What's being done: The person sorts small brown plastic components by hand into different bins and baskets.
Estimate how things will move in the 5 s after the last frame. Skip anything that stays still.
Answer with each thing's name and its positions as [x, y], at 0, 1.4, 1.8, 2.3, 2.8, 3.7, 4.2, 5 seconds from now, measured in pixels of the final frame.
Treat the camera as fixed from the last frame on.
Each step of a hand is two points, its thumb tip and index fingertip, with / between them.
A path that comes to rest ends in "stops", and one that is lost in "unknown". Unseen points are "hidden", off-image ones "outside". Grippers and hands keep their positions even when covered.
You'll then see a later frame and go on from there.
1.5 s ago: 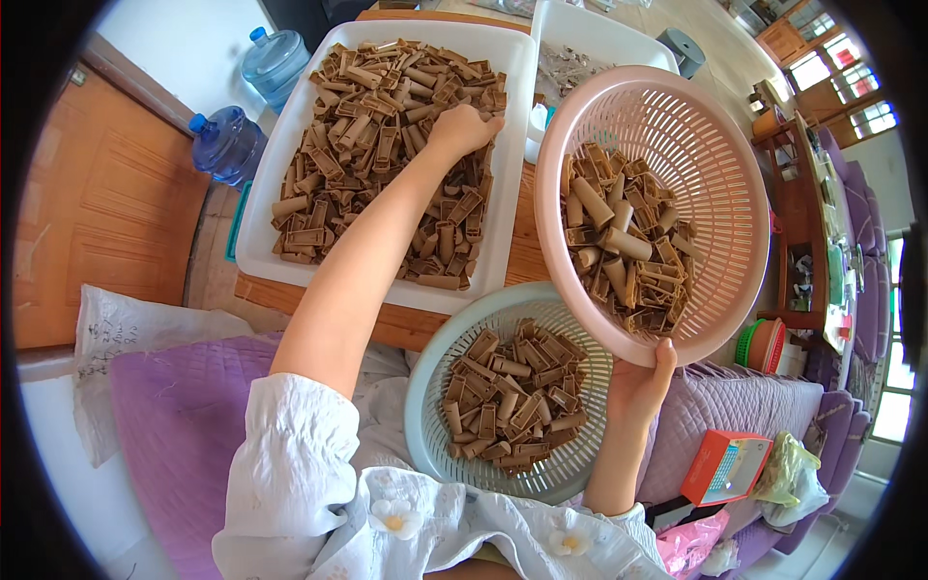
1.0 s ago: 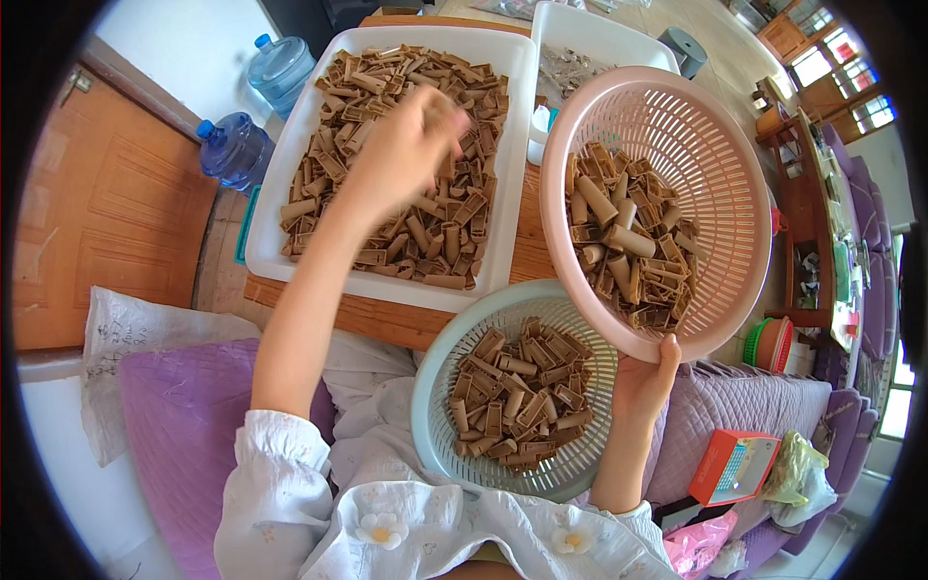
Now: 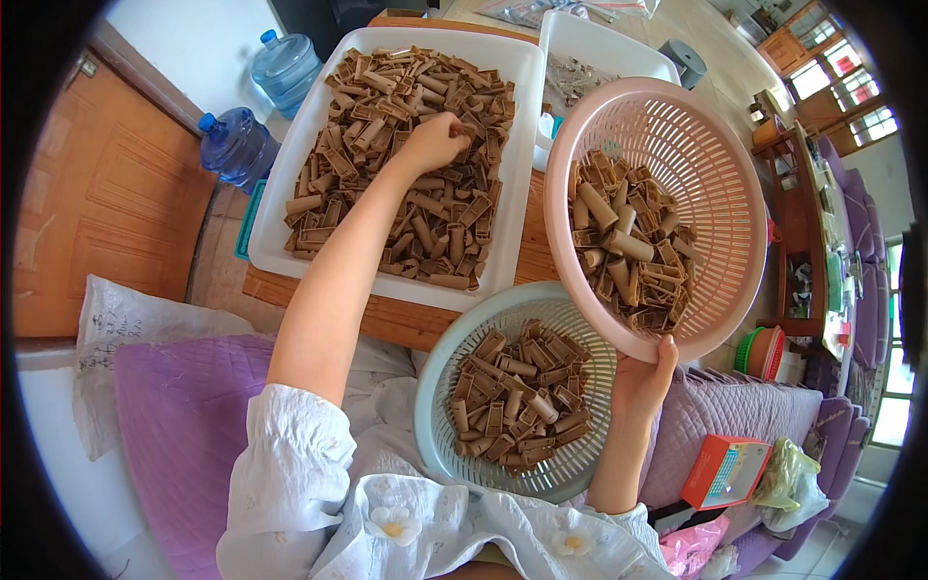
handful of brown plastic pieces: [464, 132] [540, 332] [529, 319] [648, 173] hidden hidden hidden hidden
left hand: [466, 142]/[458, 130] [531, 334]/[531, 322] [529, 317]/[525, 305] [646, 175]/[641, 168] [635, 326]/[644, 313] [378, 210]/[395, 195] [384, 169]/[392, 154] [382, 146]/[390, 132]

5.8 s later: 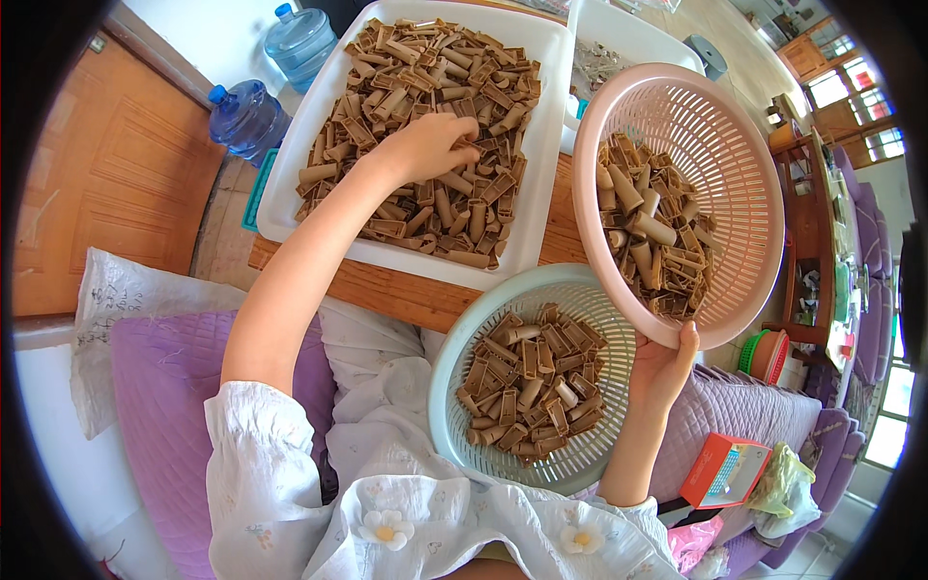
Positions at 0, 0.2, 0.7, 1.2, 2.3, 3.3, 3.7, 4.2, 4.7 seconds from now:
left hand: [464, 153]/[465, 133] [452, 182]/[460, 164] [438, 159]/[442, 142] [548, 350]/[572, 299] [432, 133]/[439, 125] [492, 278]/[497, 262] [456, 162]/[475, 143] [534, 282]/[536, 240] [471, 156]/[474, 139]

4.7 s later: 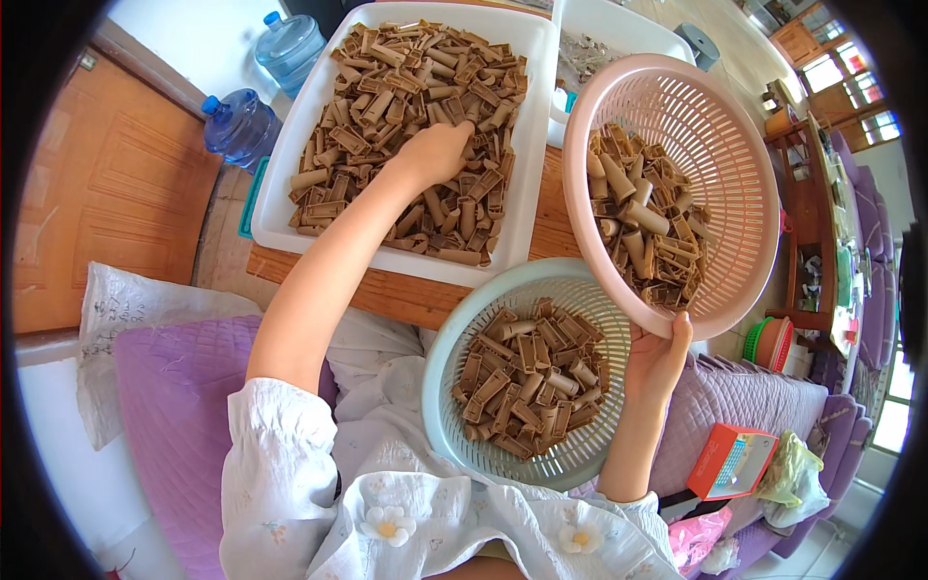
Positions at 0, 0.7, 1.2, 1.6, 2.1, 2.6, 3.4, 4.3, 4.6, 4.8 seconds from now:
left hand: [460, 154]/[463, 137] [472, 154]/[476, 133] [487, 175]/[472, 164] [686, 134]/[667, 88] [489, 161]/[498, 143] [469, 110]/[471, 108] [535, 289]/[555, 270] [453, 179]/[467, 167] [421, 168]/[447, 139] [441, 166]/[453, 133]
right hand: [684, 315]/[676, 293] [684, 318]/[674, 293] [684, 316]/[673, 295] [682, 313]/[670, 299] [676, 310]/[667, 309] stops

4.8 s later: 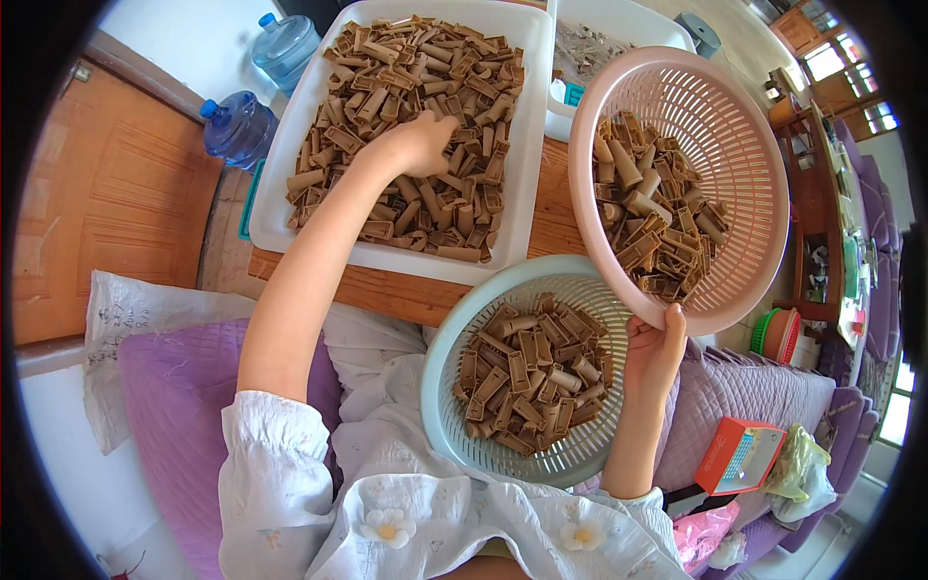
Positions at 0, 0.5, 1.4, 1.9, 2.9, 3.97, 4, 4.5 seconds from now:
brown plastic piece: hidden hidden hidden [479, 142] [513, 40] hidden hidden hidden
left hand: [438, 162]/[450, 128] [500, 138]/[503, 126] [491, 197]/[501, 178] [486, 120]/[480, 124] [502, 41]/[499, 24] [438, 158]/[448, 143] [439, 166]/[448, 152] [463, 164]/[467, 141]

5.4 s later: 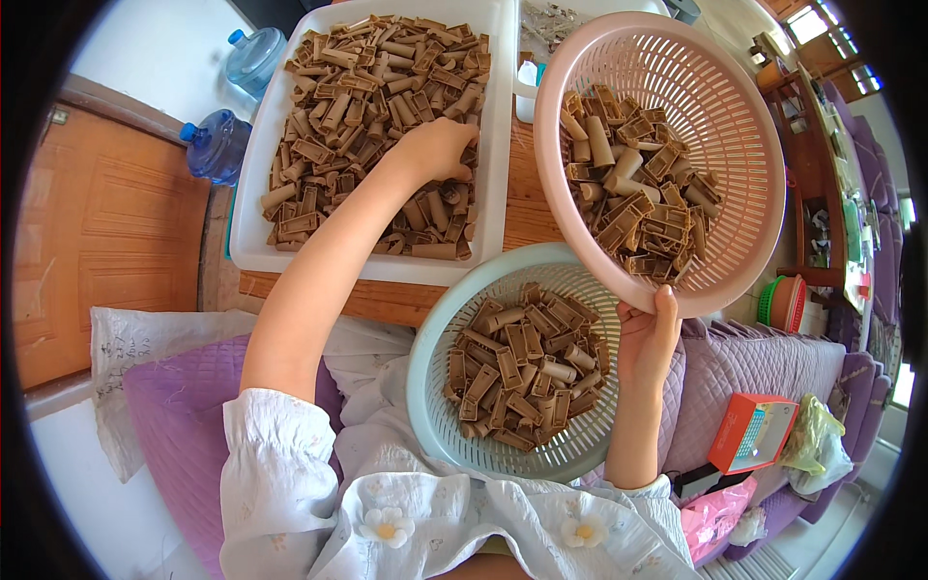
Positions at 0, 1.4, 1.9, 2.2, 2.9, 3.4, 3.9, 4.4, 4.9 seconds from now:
left hand: [460, 165]/[468, 142] [442, 122]/[462, 102] [446, 124]/[456, 110] [447, 137]/[456, 131] [501, 296]/[528, 255] [475, 146]/[469, 130] [449, 246]/[465, 218] [444, 163]/[448, 152] [439, 155]/[455, 146]

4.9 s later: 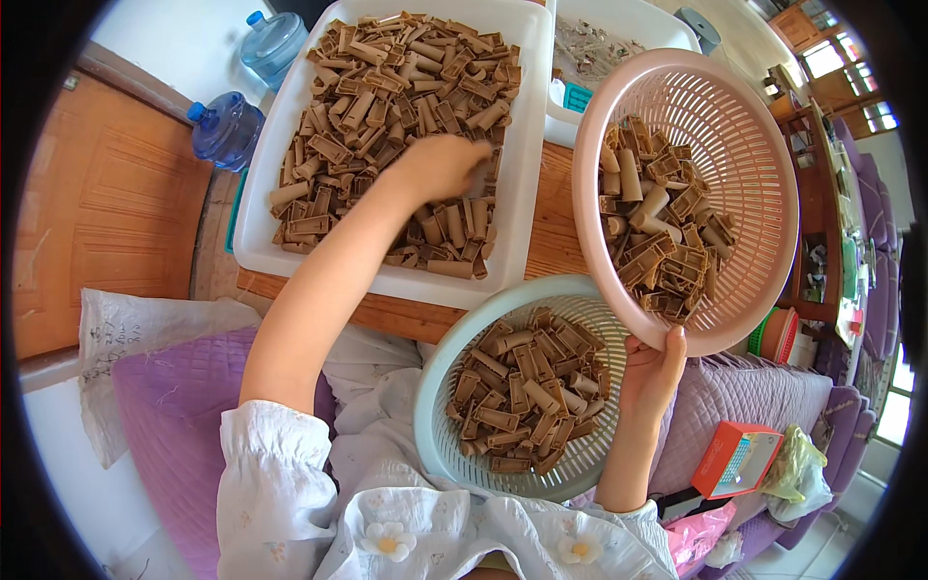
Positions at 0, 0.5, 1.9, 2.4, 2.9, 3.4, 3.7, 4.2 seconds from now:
left hand: [459, 166]/[476, 158] [453, 132]/[444, 118] [434, 141]/[450, 136] [452, 127]/[468, 107] [454, 127]/[464, 109] [729, 124]/[692, 95] [605, 44]/[595, 53] [452, 120]/[426, 99]

